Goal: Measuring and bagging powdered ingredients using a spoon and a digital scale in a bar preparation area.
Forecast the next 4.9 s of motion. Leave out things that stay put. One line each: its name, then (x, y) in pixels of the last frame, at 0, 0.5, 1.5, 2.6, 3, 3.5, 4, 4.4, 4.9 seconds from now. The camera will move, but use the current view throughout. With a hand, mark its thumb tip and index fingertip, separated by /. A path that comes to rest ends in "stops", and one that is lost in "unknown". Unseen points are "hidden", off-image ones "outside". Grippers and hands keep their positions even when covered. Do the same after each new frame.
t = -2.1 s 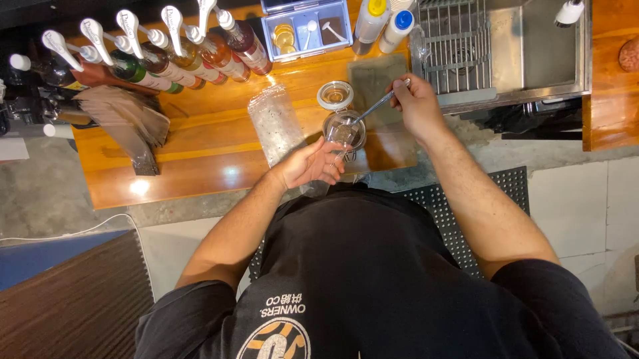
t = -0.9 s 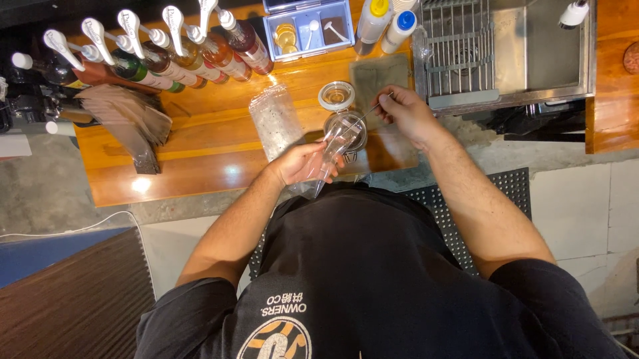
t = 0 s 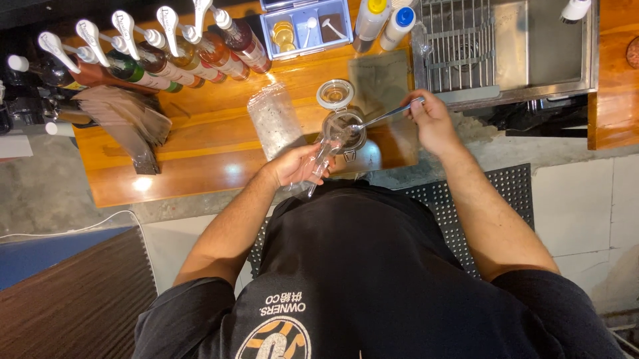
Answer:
long metal spoon: (387, 114) (390, 106) (418, 114) hidden hidden hidden hidden hidden (339, 133)
small clear plastic bag: (326, 156) (328, 152) (330, 151) (337, 151) (338, 157) (330, 157) (312, 168) (315, 165) (320, 160)
left hand: (318, 141)/(335, 157) (320, 143)/(339, 144) (324, 144)/(342, 134) (337, 154)/(351, 147) (342, 160)/(351, 148) (321, 149)/(336, 146) (292, 153)/(315, 149) (307, 151)/(327, 145) (317, 150)/(333, 144)
right hand: (414, 101)/(403, 103) (425, 88)/(412, 96) (435, 70)/(421, 87) (356, 117)/(354, 118) (363, 107)/(364, 110) (370, 73)/(365, 85) (340, 134)/(340, 133) (342, 137)/(342, 138) (351, 121)/(351, 112)

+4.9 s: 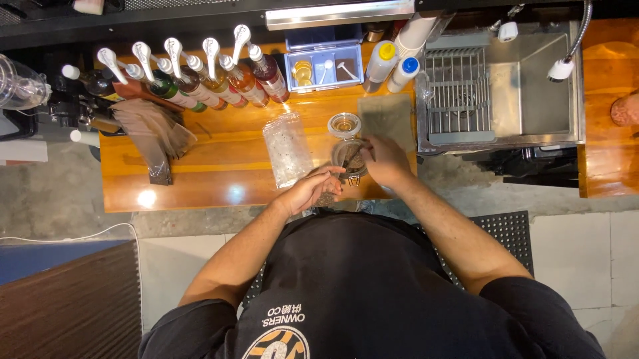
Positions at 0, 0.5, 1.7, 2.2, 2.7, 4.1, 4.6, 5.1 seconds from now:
long metal spoon: (350, 157) (350, 157) (350, 157) (350, 157) (350, 155) (376, 146) (397, 129) (380, 132)
left hand: (328, 173)/(342, 169) (337, 179)/(351, 176) (338, 186)/(349, 182) (338, 188)/(346, 183) (319, 177)/(328, 180) (310, 165)/(333, 174) (313, 168)/(332, 176) (324, 167)/(344, 173)
right hand: (360, 149)/(361, 142) (354, 158)/(352, 147) (359, 166)/(355, 168) (354, 166)/(346, 159) (359, 152)/(360, 143) (398, 131)/(388, 141) (431, 114)/(417, 121) (409, 111)/(396, 119)

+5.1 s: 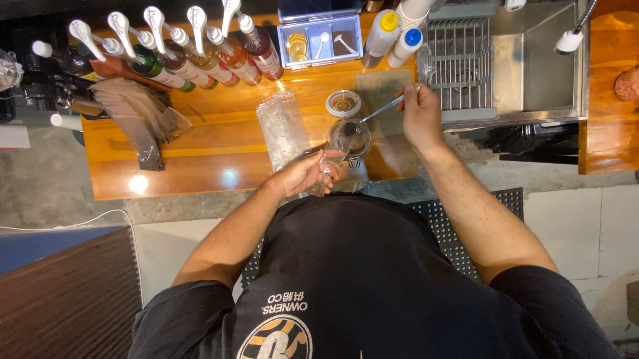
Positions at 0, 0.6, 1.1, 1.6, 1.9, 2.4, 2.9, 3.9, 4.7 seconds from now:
long metal spoon: (380, 111) (395, 97) (388, 113) (382, 125) (391, 118) (380, 107) (391, 100) hidden hidden
small clear plastic bag: (327, 163) (312, 156) (298, 145) (315, 155) (318, 159) (329, 161) (324, 161) (337, 147) (339, 139)
left hand: (321, 149)/(342, 155) (301, 139)/(325, 142) (281, 135)/(305, 128) (302, 143)/(323, 144) (308, 143)/(329, 149) (317, 146)/(340, 152) (311, 142)/(337, 145) (337, 152)/(350, 139) (344, 148)/(347, 139)
right hand: (411, 87)/(397, 97) (438, 75)/(422, 85) (347, 138)/(345, 146) (413, 105)/(400, 113) (427, 100)/(412, 105) (416, 83)/(401, 92) (434, 81)/(415, 88) (345, 130)/(343, 128) (349, 124)/(347, 129)

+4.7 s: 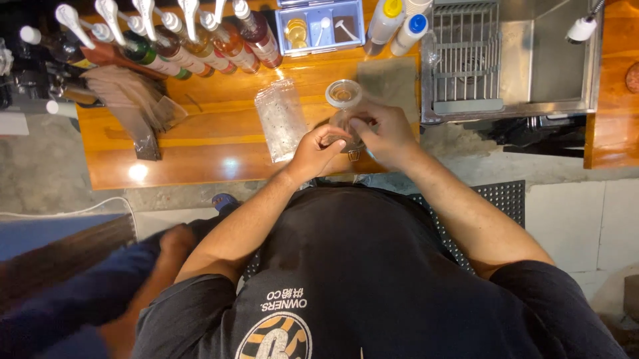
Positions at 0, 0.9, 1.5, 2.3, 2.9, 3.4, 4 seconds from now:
small clear plastic bag: (339, 133) (160, 164) (138, 142) (173, 115) (181, 151) (126, 146) hidden
left hand: (345, 142)/(348, 132) (162, 168)/(163, 168) (158, 161)/(127, 157) (184, 124)/(167, 122) (169, 153)/(173, 155) (129, 159)/(130, 162) (241, 135)/(235, 128)
right hand: (350, 118)/(348, 123) (309, 149)/(305, 148) (302, 167)/(300, 162) (310, 169)/(310, 167) (308, 167)/(307, 166) (297, 169)/(298, 170) (318, 183)/(314, 173)

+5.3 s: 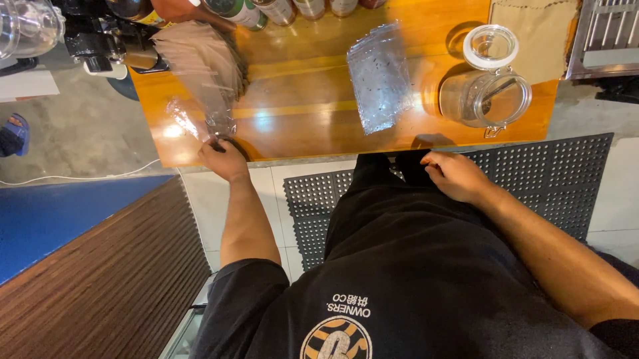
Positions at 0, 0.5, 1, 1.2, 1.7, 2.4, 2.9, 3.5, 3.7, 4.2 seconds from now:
small clear plastic bag: (205, 122) (217, 119) (208, 100) (209, 93) (213, 103) hidden hidden hidden hidden hidden
small clear plastic bag: hidden hidden hidden hidden hidden (382, 71) (385, 82) (427, 137) (431, 151) (461, 142)
left hand: (218, 141)/(212, 139) (239, 137)/(222, 137) (231, 117)/(194, 109) (232, 106)/(190, 99) (241, 117)/(189, 114) (391, 92)/(370, 84) (370, 94)/(368, 84) (418, 149)/(420, 142) (413, 163)/(416, 162) (461, 141)/(460, 142)
right hand: (426, 166)/(424, 164) (428, 166)/(426, 163) (428, 166)/(427, 164) (428, 165)/(427, 164) (427, 164)/(425, 163) (440, 171)/(434, 165) (467, 172)/(460, 166) (447, 126)/(431, 121) (444, 125)/(437, 123) (474, 151)/(475, 137)

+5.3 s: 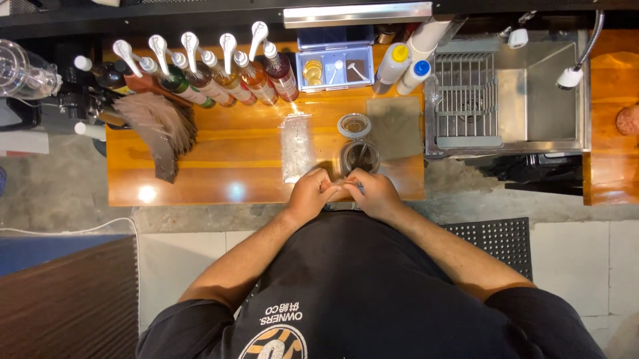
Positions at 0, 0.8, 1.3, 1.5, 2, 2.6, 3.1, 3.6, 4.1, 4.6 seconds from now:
long metal spoon: (360, 156) (360, 156) (360, 156) (360, 156) hidden hidden hidden (381, 150) (398, 135) (376, 146)
small clear plastic bag: (339, 185) (345, 189) (346, 188) (341, 185) (338, 184) (341, 179) (339, 178) (343, 175) (348, 173) (350, 177)
left hand: (339, 188)/(325, 190) (349, 198)/(352, 184) (340, 196)/(343, 184) (333, 194)/(337, 180) (329, 193)/(333, 178) (337, 188)/(338, 173) (335, 188)/(336, 173) (341, 185)/(342, 168) (342, 186)/(343, 172) (348, 169)/(348, 168)
right hand: (347, 186)/(349, 185) (355, 189)/(345, 190) (356, 185)/(346, 180) (368, 149)/(371, 143) (359, 159)/(364, 157) (360, 161)/(360, 161) (355, 164)/(358, 169) (400, 136)/(391, 142) (428, 119)/(418, 122) (389, 128)/(382, 134)

